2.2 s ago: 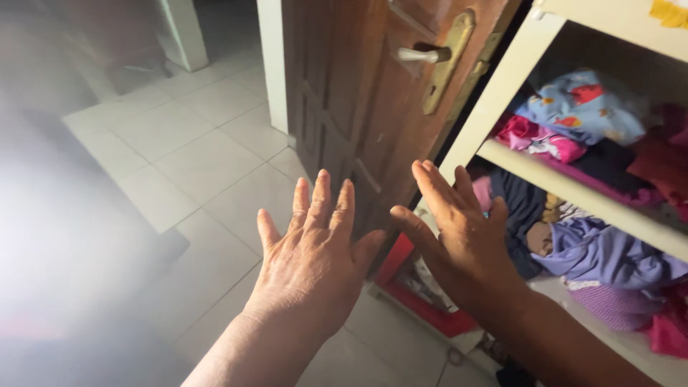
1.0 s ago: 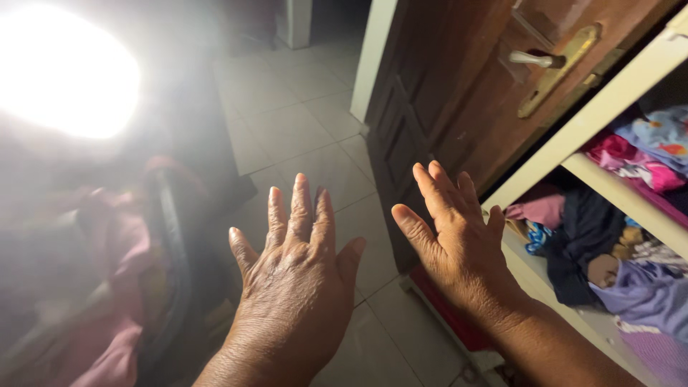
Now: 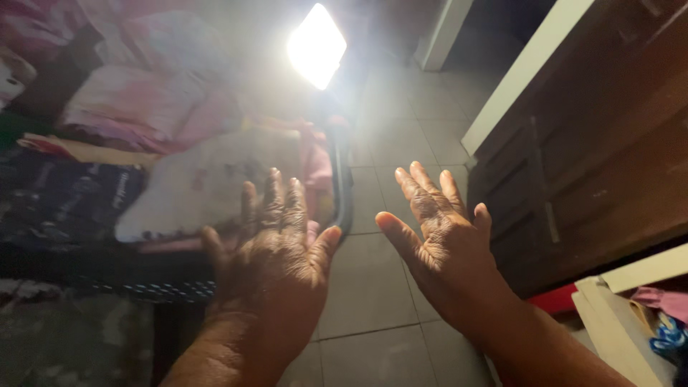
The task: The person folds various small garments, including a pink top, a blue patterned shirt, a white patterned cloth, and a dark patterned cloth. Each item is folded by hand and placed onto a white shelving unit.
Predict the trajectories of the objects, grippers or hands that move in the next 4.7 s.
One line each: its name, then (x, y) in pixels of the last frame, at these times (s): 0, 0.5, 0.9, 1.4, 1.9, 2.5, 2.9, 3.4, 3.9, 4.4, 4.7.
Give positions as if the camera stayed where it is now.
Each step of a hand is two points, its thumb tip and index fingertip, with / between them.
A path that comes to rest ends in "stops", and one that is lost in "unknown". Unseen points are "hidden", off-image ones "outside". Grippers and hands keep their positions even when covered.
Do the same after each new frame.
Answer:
white patterned garment: (215, 183) (215, 183) (217, 191) (218, 187) (224, 191) (201, 203) (161, 209) (35, 191) (154, 179) (200, 190) (232, 190)
left hand: (331, 230)/(289, 173) (193, 254)/(154, 203) (156, 268)/(148, 234) (85, 193)/(130, 204) (135, 218)/(153, 204) (131, 199)/(143, 156) (66, 194)/(103, 179) outside (4, 175)/(81, 159) (83, 168)/(130, 153) (118, 157)/(167, 139)
right hand: (382, 224)/(405, 175) (204, 229)/(218, 154) (163, 267)/(183, 187) (209, 243)/(202, 191) (153, 232)/(173, 168) (230, 198)/(221, 162) (155, 215)/(207, 158) outside (152, 154)/(167, 146) (243, 159)/(239, 152) (291, 171)/(281, 155)

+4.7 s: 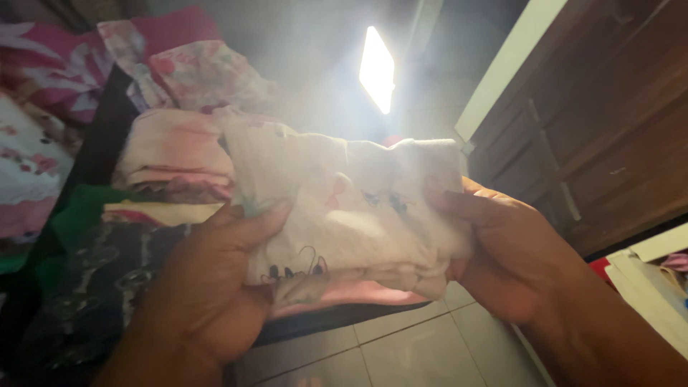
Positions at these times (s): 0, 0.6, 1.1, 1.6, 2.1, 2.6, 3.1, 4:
white patterned garment: (349, 213) (385, 202) (397, 200) (407, 198) (428, 201) (456, 215) (516, 223) (657, 243)
left hand: (280, 200)/(302, 175) (324, 179)/(335, 158) (341, 171)/(358, 157) (341, 174)/(358, 165) (369, 180)/(388, 167) (398, 180)/(396, 173) (466, 195)/(474, 194) (613, 209)/(604, 219)
right hand: (439, 187)/(403, 173) (474, 182)/(440, 176) (476, 191)/(446, 180) (480, 189)/(451, 178) (510, 206)/(482, 187) (543, 218)/(512, 196) (610, 233)/(573, 210) outside

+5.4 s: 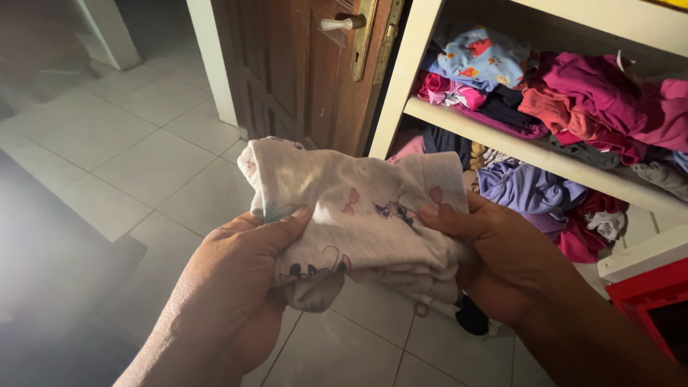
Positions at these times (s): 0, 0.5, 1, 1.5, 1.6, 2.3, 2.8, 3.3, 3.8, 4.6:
white patterned garment: (360, 220) (360, 216) (361, 217) (360, 218) (359, 217) (371, 229) (388, 225) (394, 223) (427, 193) (585, 79)
left hand: (296, 212)/(307, 213) (295, 209)/(307, 211) (298, 206)/(310, 208) (302, 204)/(313, 207) (304, 204)/(316, 204) (311, 204)/(323, 214) (351, 234)/(342, 211) (354, 228)/(354, 203) (388, 189)/(390, 174) (516, 88)/(510, 76)
right hand: (427, 207)/(417, 187) (431, 205)/(418, 191) (433, 208)/(419, 197) (429, 206)/(417, 198) (429, 206)/(416, 199) (440, 220)/(429, 207) (457, 229)/(437, 217) (454, 236)/(433, 221) (478, 233)/(456, 214) (607, 106)/(581, 100)

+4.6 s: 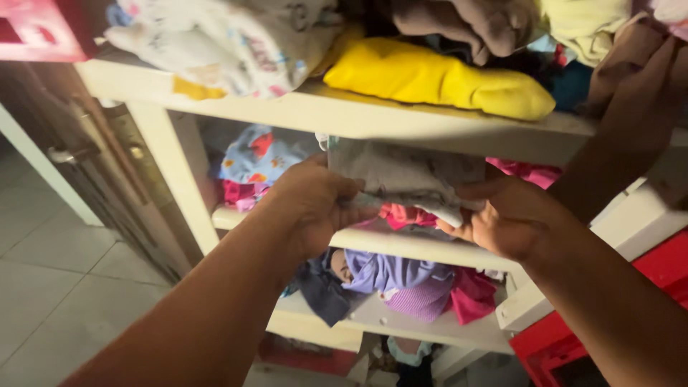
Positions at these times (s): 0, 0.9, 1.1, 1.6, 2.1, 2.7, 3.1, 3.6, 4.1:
white patterned garment: (403, 177) (394, 186) stops
left hand: (354, 183)/(353, 164) (374, 185)/(382, 131) (355, 216)/(361, 155) (284, 293)/(256, 228) outside/(130, 316) outside outside outside outside
right hand: (454, 177)/(436, 169) (411, 177)/(415, 151) (396, 192)/(423, 145) (328, 259)/(357, 204) (220, 335)/(264, 252) outside/(139, 378) outside outside outside

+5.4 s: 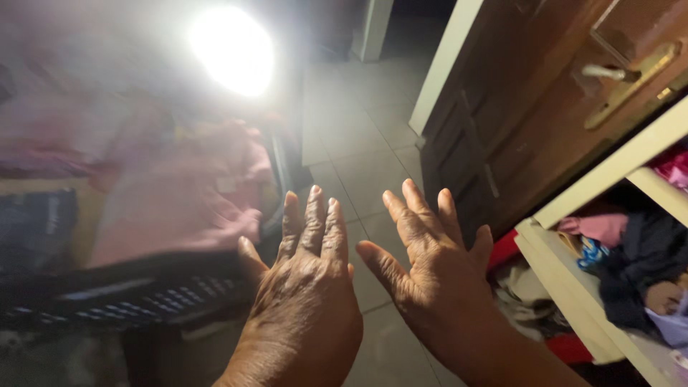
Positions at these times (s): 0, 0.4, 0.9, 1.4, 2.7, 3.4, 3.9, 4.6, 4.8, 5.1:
pink HELLO top: (183, 199) (183, 199) (183, 199) (190, 201) (298, 249) (409, 296) (483, 294) (559, 274) (570, 271) (604, 282)
left hand: (337, 270)/(329, 196) (229, 262)/(223, 184) (188, 255)/(154, 210) (144, 213)/(152, 222) (228, 251)/(274, 221) (338, 278)/(371, 205) (424, 276)/(440, 210) (501, 250)/(502, 204) (512, 247)/(506, 201) (547, 256)/(538, 207)
right hand: (363, 252)/(390, 195) (250, 242)/(291, 182) (173, 255)/(216, 190) (187, 265)/(228, 204) (381, 249)/(373, 234) (476, 321)/(462, 285) (546, 336)/(511, 298) (619, 319)/(583, 293) (626, 318)/(586, 289) (659, 329)/(616, 302)

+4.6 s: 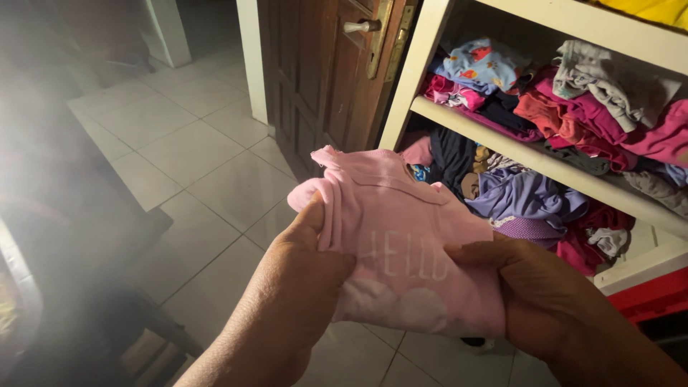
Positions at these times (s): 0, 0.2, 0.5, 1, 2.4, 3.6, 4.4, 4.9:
pink HELLO top: (400, 245) (407, 234) (434, 221) (446, 179) (494, 111) (501, 67) (479, 44) (479, 44)
left hand: (348, 260)/(333, 205) (356, 248)/(337, 198) (385, 234)/(362, 187) (401, 181)/(402, 145) (457, 96)/(437, 70) (474, 52)/(474, 43) (465, 85)/(460, 48) (430, 105)/(405, 64)
right hand: (453, 248)/(429, 232) (458, 242)/(430, 227) (481, 229)/(454, 218) (493, 195)/(467, 186) (543, 134)/(536, 129) (515, 33)/(507, 38) (478, 67)/(503, 49) (458, 87)/(481, 69)

